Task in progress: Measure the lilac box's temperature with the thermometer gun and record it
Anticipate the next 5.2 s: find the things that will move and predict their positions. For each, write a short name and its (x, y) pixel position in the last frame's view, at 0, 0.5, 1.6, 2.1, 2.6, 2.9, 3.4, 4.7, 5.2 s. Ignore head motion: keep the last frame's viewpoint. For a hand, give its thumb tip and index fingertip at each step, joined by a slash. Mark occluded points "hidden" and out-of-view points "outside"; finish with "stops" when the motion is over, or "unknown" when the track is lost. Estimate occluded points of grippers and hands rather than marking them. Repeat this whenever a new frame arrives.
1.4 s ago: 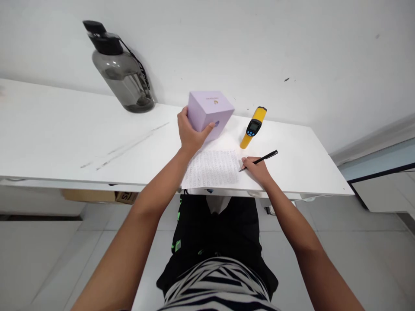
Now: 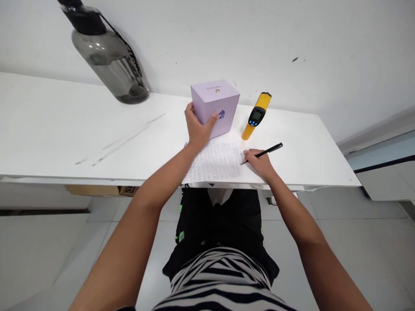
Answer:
black pen: (262, 154) (262, 154) (262, 156) (262, 156) (263, 157) (263, 157) (245, 162) (228, 162) (228, 162)
right hand: (244, 152)/(245, 163) (244, 152)/(246, 163) (252, 146)/(240, 158) (258, 145)/(239, 155) (247, 149)/(242, 160) (244, 149)/(243, 156) (239, 155)/(237, 149) (248, 147)/(253, 136) (242, 144)/(262, 125)

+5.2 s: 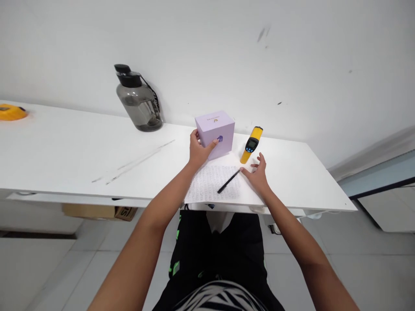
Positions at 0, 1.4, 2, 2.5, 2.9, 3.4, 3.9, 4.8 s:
yellow thermometer gun: (252, 144) (228, 154) (230, 153) (231, 154) (230, 153) (252, 141) (260, 140) (258, 141)
left hand: (217, 141)/(201, 129) (206, 139)/(198, 132) (213, 145)/(199, 130) (215, 147)/(200, 130) (210, 143)/(199, 132) (206, 136)/(194, 132) (213, 139)/(195, 132) (217, 143)/(198, 134)
right hand: (242, 166)/(259, 151) (220, 165)/(226, 166) (221, 164)/(227, 165) (222, 165)/(227, 164) (221, 164)/(227, 164) (239, 146)/(245, 147) (246, 143)/(251, 145) (245, 143)/(250, 145)

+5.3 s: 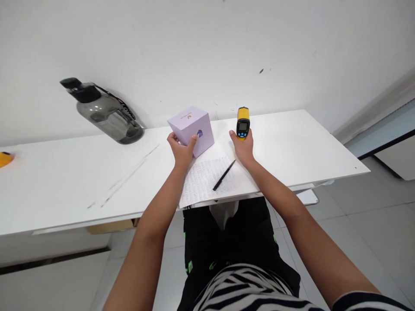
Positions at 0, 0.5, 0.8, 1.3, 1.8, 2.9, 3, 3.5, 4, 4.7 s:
lilac box: (192, 131) (193, 129) (184, 124) (182, 125) (193, 129) (192, 133) (191, 132) (187, 130) (188, 127) (199, 133)
black pen: (224, 175) (224, 175) (224, 175) (224, 175) (224, 175) (253, 151) (258, 168) (255, 168) (249, 167) (247, 166)
yellow thermometer gun: (243, 124) (242, 124) (243, 122) (239, 129) (234, 132) (236, 141) stops
left hand: (196, 136)/(176, 133) (197, 136)/(177, 130) (190, 133)/(172, 129) (184, 132)/(168, 129) (185, 134)/(172, 128) (187, 135)/(175, 131) (188, 135)/(174, 130) (188, 134)/(170, 127) (187, 134)/(158, 120) (197, 141)/(178, 123)
right hand: (230, 130)/(238, 131) (230, 130)/(238, 129) (231, 130)/(238, 127) (233, 138)/(242, 124) (233, 142)/(234, 131) (242, 153)/(241, 151) (240, 155)/(240, 157) (237, 155)/(238, 164) (228, 169)/(242, 176) (229, 171)/(241, 177)

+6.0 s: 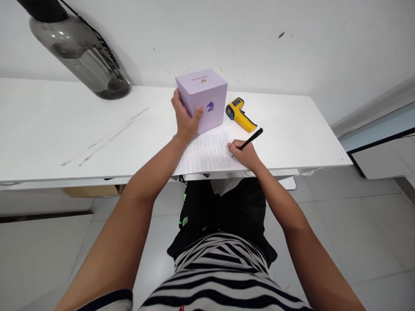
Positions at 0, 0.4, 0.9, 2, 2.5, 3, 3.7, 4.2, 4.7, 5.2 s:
lilac box: (202, 100) (203, 101) (202, 101) (199, 98) (196, 97) stops
black pen: (247, 143) (245, 142) (245, 141) (221, 148) stops
yellow thermometer gun: (240, 115) (240, 115) (240, 115) (234, 109) (242, 102) (217, 108) (215, 109) (215, 109) (215, 108) (227, 101)
left hand: (201, 110)/(180, 83) (200, 111)/(180, 84) (200, 110)/(180, 83) (190, 95)/(181, 85) (184, 90)/(179, 87) (193, 97)/(178, 88) stops
right hand: (228, 145)/(240, 151) (228, 146)/(240, 151) (228, 147)/(241, 151) (231, 120)/(238, 111) (242, 97)/(237, 102) (212, 121)/(230, 96) (208, 122)/(222, 99) (209, 122)/(220, 100) (209, 122)/(221, 98) (219, 114)/(235, 91)

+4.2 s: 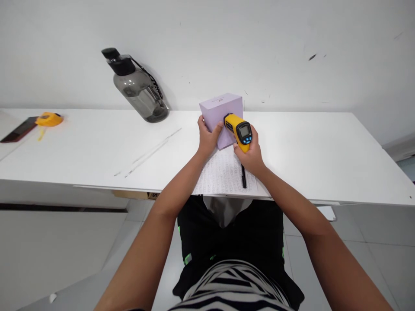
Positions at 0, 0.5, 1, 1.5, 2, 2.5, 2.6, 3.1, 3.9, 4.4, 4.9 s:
yellow thermometer gun: (239, 131) (239, 130) (252, 124) (271, 117) (279, 116) (265, 116) (259, 119) (259, 127) (256, 130) stops
left hand: (221, 123)/(207, 112) (221, 122)/(208, 112) (219, 121)/(205, 113) (215, 122)/(197, 108) (220, 128)/(201, 110) (218, 127)/(200, 110) (217, 127)/(200, 110) (218, 126)/(200, 110) (221, 126)/(201, 109) (224, 127)/(201, 109) (223, 138)/(199, 119)
right hand: (233, 144)/(245, 123) (233, 144)/(246, 121) (243, 137)/(261, 115) (260, 129)/(280, 110) (266, 127)/(292, 108) (257, 130)/(270, 108) (256, 133)/(261, 114) (258, 138)/(258, 124) (255, 140)/(256, 127) (252, 142)/(256, 127) (243, 145)/(245, 134)

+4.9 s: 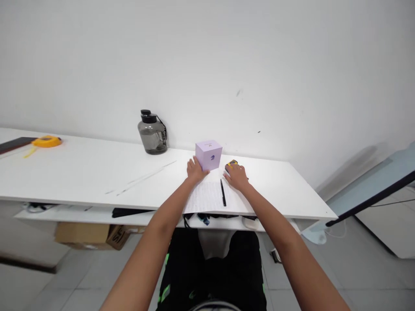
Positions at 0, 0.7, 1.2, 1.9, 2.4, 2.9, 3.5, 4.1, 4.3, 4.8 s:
black pen: (223, 193) (222, 188) (246, 194) (247, 193) (242, 191) (244, 190) (247, 191) (247, 191) (246, 191) (229, 194)
left hand: (208, 170)/(192, 155) (218, 188)/(212, 178) (222, 191)/(227, 188) (227, 202)/(229, 187) (225, 206)/(225, 189) (226, 204)/(224, 191) (227, 203)/(225, 191) (227, 203)/(225, 191) (227, 202)/(225, 191) (224, 191)/(223, 188)
right hand: (223, 174)/(225, 167) (230, 183)/(228, 176) (233, 186)/(230, 192) (232, 188)/(233, 196) (233, 189)/(237, 196) (233, 189)/(236, 196) (234, 188)/(235, 196) (234, 188)/(236, 196) (234, 189)/(237, 197) (231, 188)/(226, 182)

